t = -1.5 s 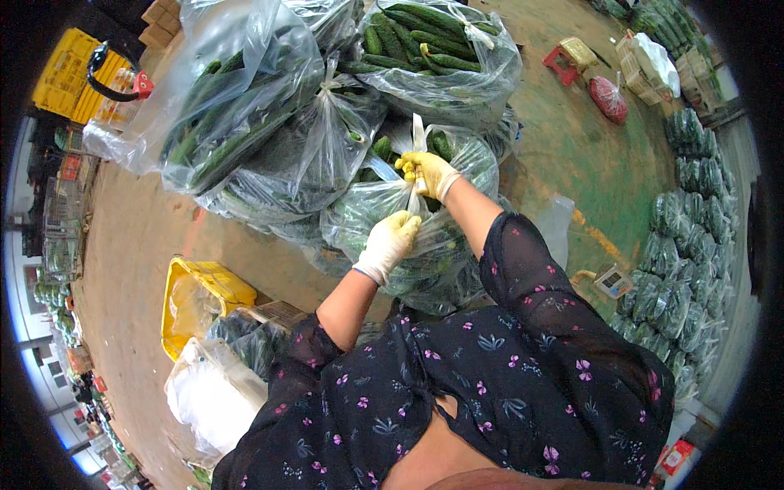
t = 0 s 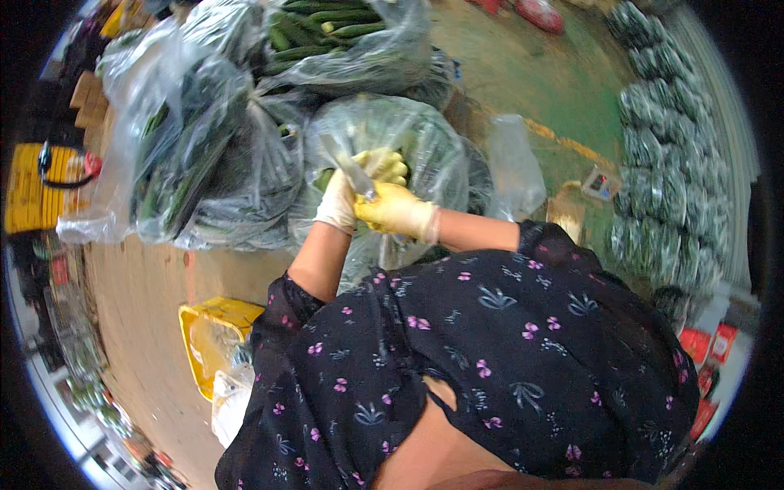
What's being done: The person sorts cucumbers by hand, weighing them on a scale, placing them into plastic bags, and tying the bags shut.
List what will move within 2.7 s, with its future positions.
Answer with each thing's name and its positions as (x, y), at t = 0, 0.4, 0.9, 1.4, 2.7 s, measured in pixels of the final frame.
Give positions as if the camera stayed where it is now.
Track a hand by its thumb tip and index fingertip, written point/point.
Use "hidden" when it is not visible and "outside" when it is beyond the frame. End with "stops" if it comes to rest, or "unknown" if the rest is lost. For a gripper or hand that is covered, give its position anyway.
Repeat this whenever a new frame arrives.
clear plastic bag of cucumbers: (386, 165) (422, 176) (427, 166) (414, 178) (408, 182)
small steel knife: (352, 171) (354, 231) (384, 175) (421, 167) hidden
left hand: (360, 154)/(389, 158) (389, 201)/(405, 202) (396, 158)/(409, 161) (372, 150)/(400, 150) (361, 178)/(376, 189)
right hand: (352, 210)/(358, 212) (378, 273)/(362, 253) (400, 241)/(389, 225) (438, 215)/(420, 185) (368, 193)/(366, 197)

